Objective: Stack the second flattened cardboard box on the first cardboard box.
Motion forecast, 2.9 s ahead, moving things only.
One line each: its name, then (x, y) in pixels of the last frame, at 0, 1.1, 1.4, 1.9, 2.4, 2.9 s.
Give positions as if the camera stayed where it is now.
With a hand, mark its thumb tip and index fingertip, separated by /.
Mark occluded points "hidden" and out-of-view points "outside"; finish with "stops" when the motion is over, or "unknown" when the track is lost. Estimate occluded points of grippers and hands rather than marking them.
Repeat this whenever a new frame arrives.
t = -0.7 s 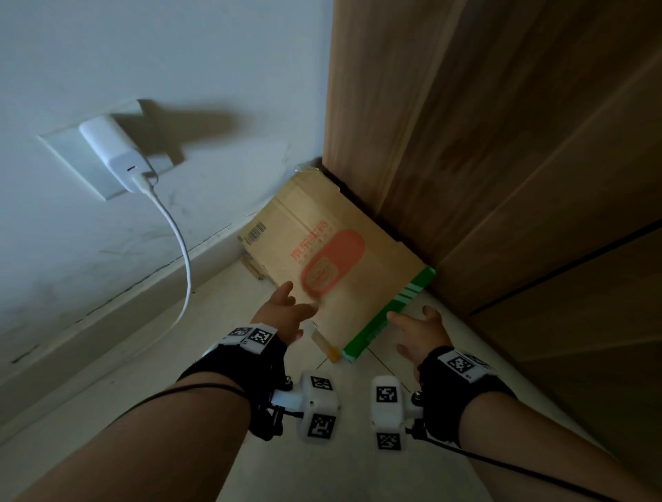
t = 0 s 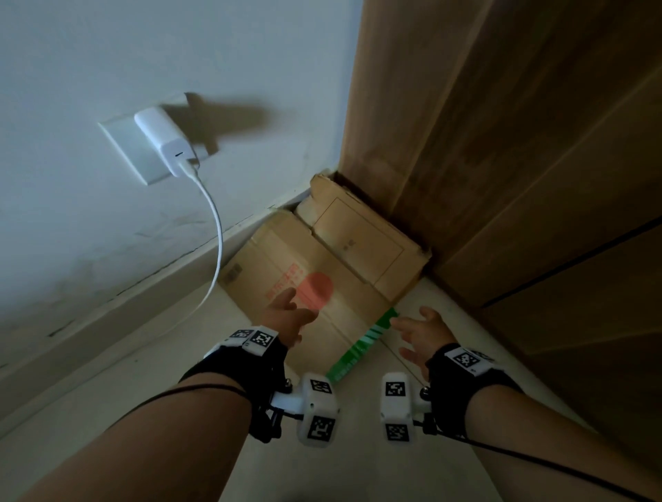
flattened cardboard box with red logo and green tape: (307, 295) (324, 259) (320, 262) (329, 257) (347, 241) (346, 246)
left hand: (314, 313)/(292, 291) (319, 306)/(312, 301) (310, 309)/(306, 303) (318, 304)/(315, 299) (333, 286)/(319, 276) (335, 295)/(302, 278)
right hand: (388, 322)/(416, 308) (411, 267)/(433, 262) (413, 235)/(412, 242) (426, 251)/(417, 266) (400, 283)/(426, 264) (399, 283)/(429, 267)

